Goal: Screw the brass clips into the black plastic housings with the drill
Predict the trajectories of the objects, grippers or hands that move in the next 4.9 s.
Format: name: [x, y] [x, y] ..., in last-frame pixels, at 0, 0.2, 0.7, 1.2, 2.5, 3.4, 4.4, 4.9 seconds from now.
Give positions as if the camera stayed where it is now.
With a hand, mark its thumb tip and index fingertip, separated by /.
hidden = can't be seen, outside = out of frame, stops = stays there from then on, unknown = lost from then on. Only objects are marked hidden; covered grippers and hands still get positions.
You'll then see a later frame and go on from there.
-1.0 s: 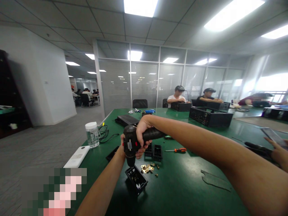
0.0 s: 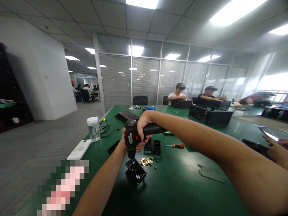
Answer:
right hand: [143, 142]/[143, 142] [142, 142]/[142, 142] [141, 142]/[142, 142] [143, 142]/[143, 142] [142, 142]/[143, 142] [143, 141]/[143, 142] [144, 128]/[144, 132] [138, 137]/[144, 140]

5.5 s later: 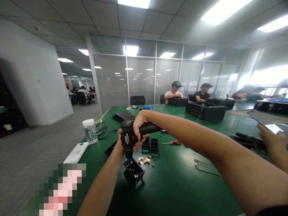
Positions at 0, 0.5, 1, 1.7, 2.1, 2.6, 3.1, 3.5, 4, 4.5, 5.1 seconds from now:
right hand: [142, 127]/[141, 132] [133, 135]/[137, 136] [138, 141]/[141, 140] stops

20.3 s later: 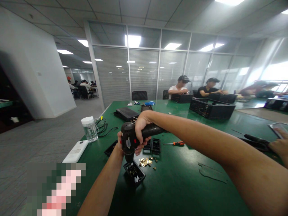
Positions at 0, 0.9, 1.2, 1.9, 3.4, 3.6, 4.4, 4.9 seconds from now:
black cordless drill: [132, 136] [133, 137] [133, 136] [134, 137] [135, 138] [136, 139] [160, 147] [163, 152]
black plastic housing: [135, 173] [135, 173] [135, 173] [135, 173] [135, 173] [135, 173] [132, 171] [127, 155]
right hand: [141, 146]/[142, 146] [142, 146]/[142, 145] [142, 146]/[143, 145] [143, 146]/[143, 146] [144, 147]/[143, 149] [146, 150]/[145, 150] [168, 167]/[162, 162] [164, 167]/[157, 163]

